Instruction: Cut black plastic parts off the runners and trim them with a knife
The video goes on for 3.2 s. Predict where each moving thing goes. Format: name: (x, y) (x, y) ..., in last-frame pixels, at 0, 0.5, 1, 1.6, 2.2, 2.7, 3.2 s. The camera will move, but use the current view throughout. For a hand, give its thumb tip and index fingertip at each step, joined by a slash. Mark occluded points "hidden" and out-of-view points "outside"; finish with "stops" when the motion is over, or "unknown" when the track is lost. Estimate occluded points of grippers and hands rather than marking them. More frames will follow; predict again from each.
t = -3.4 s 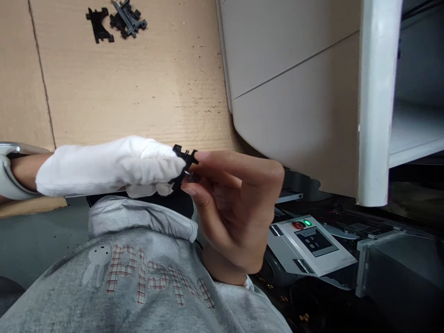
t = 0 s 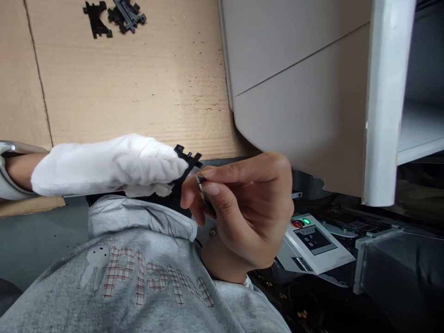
black plastic notched part: hidden hidden hidden (187, 163) (182, 184) (193, 161) (223, 155)
thin metal knife: (203, 192) (199, 194) hidden hidden (231, 194) (246, 172) (269, 171)
right hand: (194, 189)/(212, 186) (193, 179)/(196, 182) (184, 186)/(191, 183) (180, 188)/(183, 180) (181, 178)/(181, 183) (199, 143)/(197, 166) (236, 132)/(234, 146)

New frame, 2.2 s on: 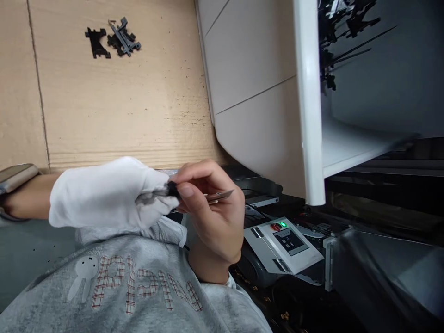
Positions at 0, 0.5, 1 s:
black plastic notched part: (172, 189) (181, 169) (206, 165)
thin metal knife: (212, 197) (223, 179) (240, 178)
left hand: (159, 192)/(140, 204) (173, 181)/(157, 176) (181, 190)/(175, 156)
right hand: (172, 183)/(172, 188) (186, 154)/(185, 173) (215, 146)/(215, 157)

